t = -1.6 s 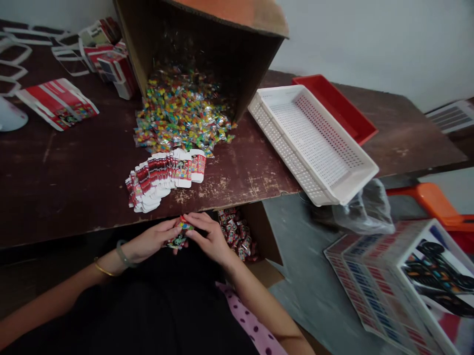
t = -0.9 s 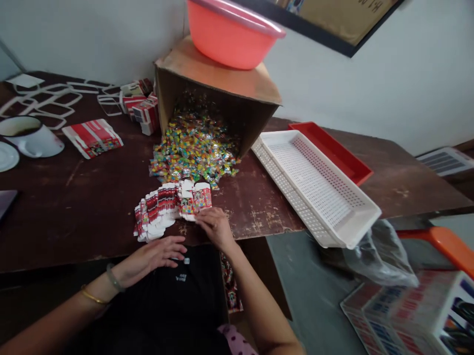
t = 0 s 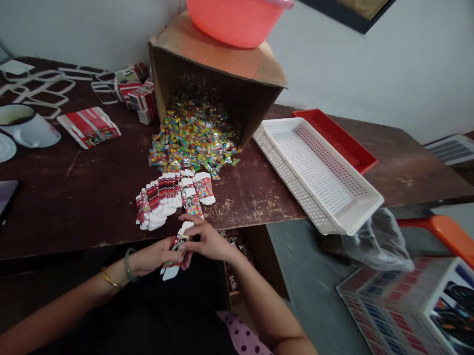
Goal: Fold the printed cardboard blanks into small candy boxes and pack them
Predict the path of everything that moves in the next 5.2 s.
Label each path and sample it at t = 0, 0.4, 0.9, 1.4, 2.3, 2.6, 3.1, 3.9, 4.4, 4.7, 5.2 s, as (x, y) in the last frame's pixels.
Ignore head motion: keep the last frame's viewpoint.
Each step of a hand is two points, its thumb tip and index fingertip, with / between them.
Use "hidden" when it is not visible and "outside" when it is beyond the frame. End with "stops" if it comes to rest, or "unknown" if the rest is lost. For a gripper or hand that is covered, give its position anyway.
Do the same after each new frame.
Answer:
printed candy box blank: (176, 251) (185, 258) (182, 288) (173, 294) (176, 288) (173, 287) (153, 276) (178, 253) stops
left hand: (189, 256)/(188, 257) (190, 248)/(188, 234) (187, 275)/(188, 271) (176, 288)/(192, 257) (181, 285)/(194, 262) (179, 285)/(192, 260) (164, 257)/(171, 249) (191, 255)/(192, 247) (181, 241)/(190, 253) (181, 239)/(192, 252) (186, 241)/(196, 243)
right hand: (179, 247)/(182, 245) (197, 248)/(199, 235) (187, 282)/(184, 273) (182, 279)/(173, 274) (182, 266)/(177, 266) (190, 250)/(183, 248) (220, 193)/(228, 178) (189, 239)/(191, 233) (196, 245)/(192, 237) (194, 247)/(190, 235) (189, 244)/(181, 238)

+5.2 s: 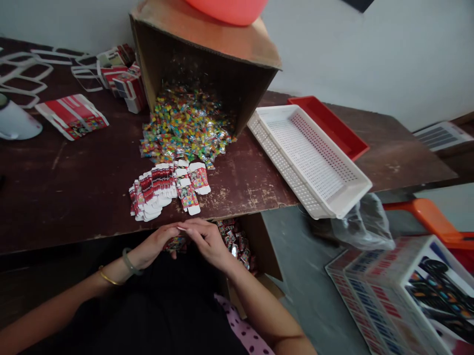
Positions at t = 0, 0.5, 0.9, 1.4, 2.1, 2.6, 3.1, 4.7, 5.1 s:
printed candy box blank: hidden hidden hidden (198, 172) (180, 196) (171, 239) (185, 244) hidden (179, 218)
small clear candy packet: hidden hidden hidden hidden hidden hidden hidden (215, 169) (200, 222)
left hand: (181, 230)/(192, 231) (183, 242)/(188, 245) (187, 236)/(197, 229) (183, 208)/(190, 200) (174, 211)/(184, 211) (185, 247)/(184, 242) (188, 238)/(188, 225) unknown
right hand: (184, 232)/(176, 227) (186, 234)/(179, 229) (213, 227)/(209, 225) (198, 187)/(197, 173) (189, 219)/(184, 216) (172, 237)/(170, 235) (197, 232)/(197, 228) (215, 183)/(213, 173) (206, 220)/(203, 216)

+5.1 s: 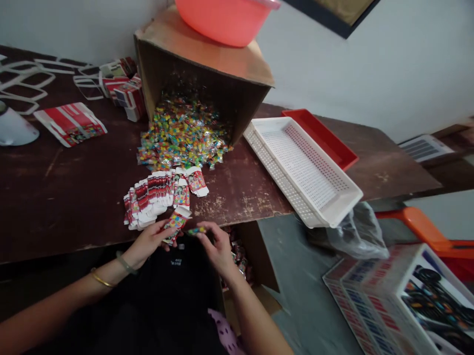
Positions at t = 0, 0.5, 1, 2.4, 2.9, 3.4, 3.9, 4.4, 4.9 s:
printed candy box blank: (174, 227) (170, 238) (168, 242) hidden hidden hidden hidden hidden hidden
printed candy box blank: hidden hidden hidden (172, 217) (172, 263) (180, 267) (167, 286) (162, 284) (152, 281)
left hand: (179, 228)/(180, 226) (175, 228)/(183, 232) (178, 230)/(185, 232) (180, 218)/(185, 216) (186, 264)/(186, 261) (184, 260)/(186, 245) (175, 274)/(180, 257) (167, 279)/(180, 255) (156, 277)/(170, 262)
right hand: (202, 229)/(199, 224) (188, 229)/(183, 222) (178, 237)/(170, 230) (174, 238)/(171, 228) (178, 254)/(180, 251) (196, 249)/(195, 251) (169, 282)/(169, 274) (168, 265)/(164, 264) (193, 206)/(187, 201)

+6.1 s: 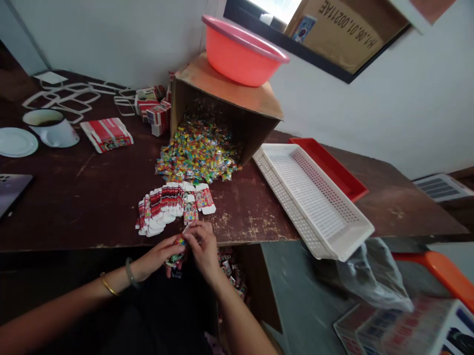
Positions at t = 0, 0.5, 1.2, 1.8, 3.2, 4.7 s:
printed candy box blank: (190, 210) (190, 210) (190, 210) (190, 210) (178, 238) (174, 295)
left hand: (187, 248)/(192, 242) (181, 245)/(187, 252) (185, 250)/(190, 251) (190, 253)/(195, 255) (188, 245)/(190, 242) (178, 283)/(182, 273)
right hand: (189, 231)/(187, 235) (188, 238)/(187, 240) (182, 253)/(179, 246) (190, 249)/(188, 240) (186, 241)/(183, 236) (197, 272)/(186, 270)

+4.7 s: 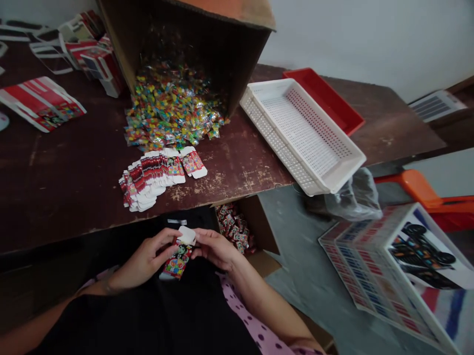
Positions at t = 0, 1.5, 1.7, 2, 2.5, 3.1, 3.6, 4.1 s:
printed candy box blank: (179, 255) hidden (157, 230) (178, 208) (176, 224) (173, 219) (175, 216) hidden
small clear candy packet: hidden (211, 131) (222, 152) (207, 206) hidden hidden hidden hidden
right hand: (195, 233)/(186, 233) (212, 137)/(211, 128) (213, 169)/(219, 153) (212, 208)/(206, 202) (190, 210)/(185, 205) (181, 213)/(177, 206) (179, 205)/(172, 202) (206, 196)/(203, 181)

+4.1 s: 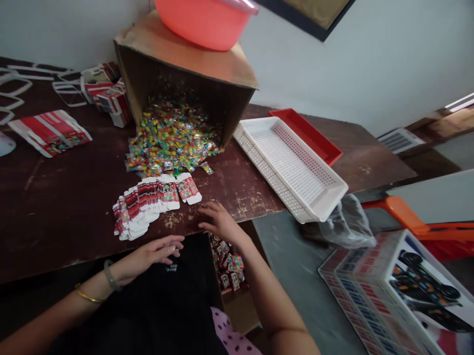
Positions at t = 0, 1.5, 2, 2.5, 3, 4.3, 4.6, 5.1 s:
printed candy box blank: hidden (156, 243) (167, 249) (172, 283) (164, 297) (143, 270) (165, 239) (165, 242)
small clear candy packet: (207, 169) (207, 169) (207, 169) (207, 169) (207, 169) (217, 173) (208, 230) (178, 234)
left hand: (178, 247)/(187, 239) (173, 241)/(174, 238) (178, 252)/(171, 258) (172, 274)/(176, 258) (170, 281)/(174, 257) (138, 278)/(149, 261) (172, 244)/(176, 240) (173, 254)/(174, 242)
right hand: (199, 223)/(197, 208) (166, 246)/(164, 224) (176, 247)/(173, 247) (190, 261)/(184, 263) (168, 290)/(165, 283) (217, 179)/(215, 172) (210, 238)/(206, 227) (179, 230)/(179, 228)

